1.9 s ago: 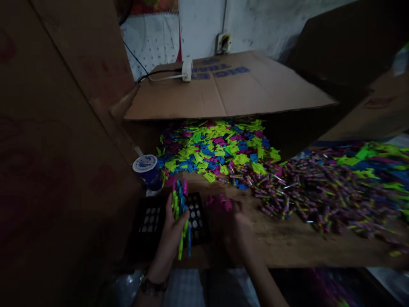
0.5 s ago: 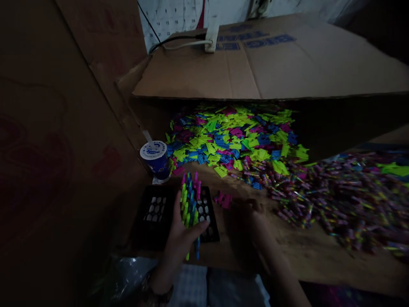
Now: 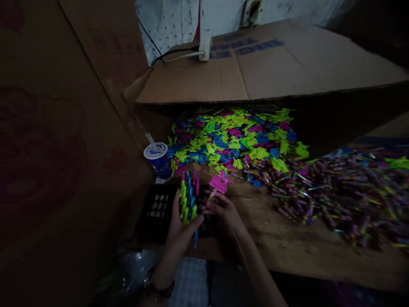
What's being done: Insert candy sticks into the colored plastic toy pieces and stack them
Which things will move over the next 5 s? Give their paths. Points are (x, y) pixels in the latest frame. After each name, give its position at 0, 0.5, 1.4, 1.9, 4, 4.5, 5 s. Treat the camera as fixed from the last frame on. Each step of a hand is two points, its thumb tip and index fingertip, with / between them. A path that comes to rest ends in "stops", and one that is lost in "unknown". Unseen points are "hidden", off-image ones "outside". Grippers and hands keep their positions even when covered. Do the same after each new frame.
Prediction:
stack of green, blue and pink toys: (189, 201) (190, 199) (170, 206) (144, 204) (147, 196) stops
pink plastic toy piece: (219, 183) (211, 195) (188, 198) hidden hidden hidden hidden
left hand: (201, 212)/(180, 189) (200, 211)/(180, 192) (174, 233)/(162, 193) (135, 221)/(132, 200) (219, 148)/(216, 135) (218, 171)/(219, 159) unknown
right hand: (207, 202)/(206, 195) (200, 201)/(200, 202) (181, 205)/(172, 198) (162, 212)/(155, 211) unknown

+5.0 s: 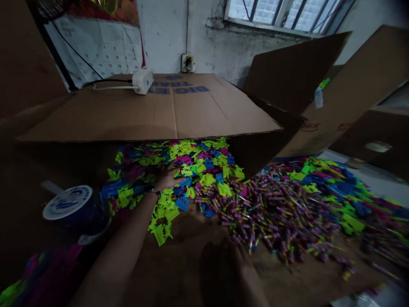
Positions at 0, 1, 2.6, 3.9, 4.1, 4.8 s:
right hand: (231, 255)/(222, 240) (209, 197)/(210, 193) unknown

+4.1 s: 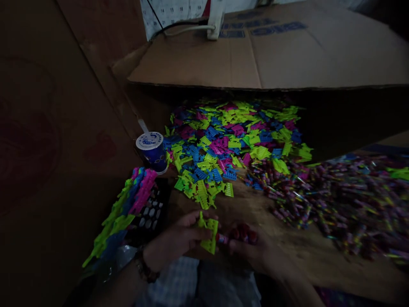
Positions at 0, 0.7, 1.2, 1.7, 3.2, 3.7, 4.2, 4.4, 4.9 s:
green plastic toy piece: (208, 233) (219, 235) (216, 225) (240, 227) stops
green plastic toy piece: hidden hidden hidden (213, 196) (222, 195) (229, 208) (238, 223) stops
handful of wrapped candy sticks: (238, 235) (249, 245) (244, 238) (254, 221) (245, 206) (253, 211) (261, 216) (253, 216) (258, 208)
left hand: (215, 234)/(215, 216) (228, 238)/(225, 228) (218, 226)/(217, 213) (207, 195)/(210, 191) (228, 201)/(227, 188) unknown
right hand: (228, 241)/(226, 240) (237, 246)/(239, 249) (233, 236)/(236, 240) (247, 220)/(244, 211) (229, 205)/(233, 210) unknown

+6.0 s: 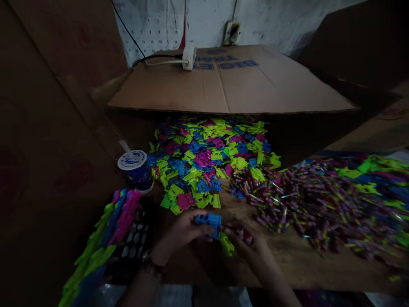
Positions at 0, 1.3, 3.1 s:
blue plastic toy piece: (210, 224) (224, 219) (224, 219)
pink plastic toy piece: (185, 201) (211, 215) hidden
handful of wrapped candy sticks: (240, 233) (237, 239) (226, 236)
left hand: (214, 226)/(213, 216) (217, 220)/(210, 203) unknown

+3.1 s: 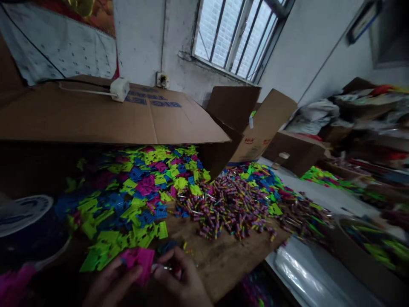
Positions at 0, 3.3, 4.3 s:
handful of wrapped candy sticks: (167, 270) (225, 277) (173, 290)
right hand: (158, 267)/(159, 264) (227, 284)/(217, 265) (166, 287)/(165, 290)

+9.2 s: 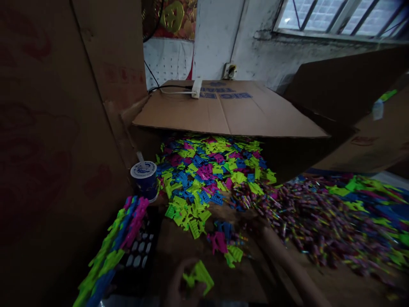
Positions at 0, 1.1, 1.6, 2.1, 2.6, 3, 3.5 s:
right hand: (247, 227)/(241, 221) (233, 241)/(234, 255) (224, 243)/(224, 245) (230, 241)/(231, 238) (231, 244)/(234, 242) (226, 241)/(233, 240) (233, 243)/(237, 242)

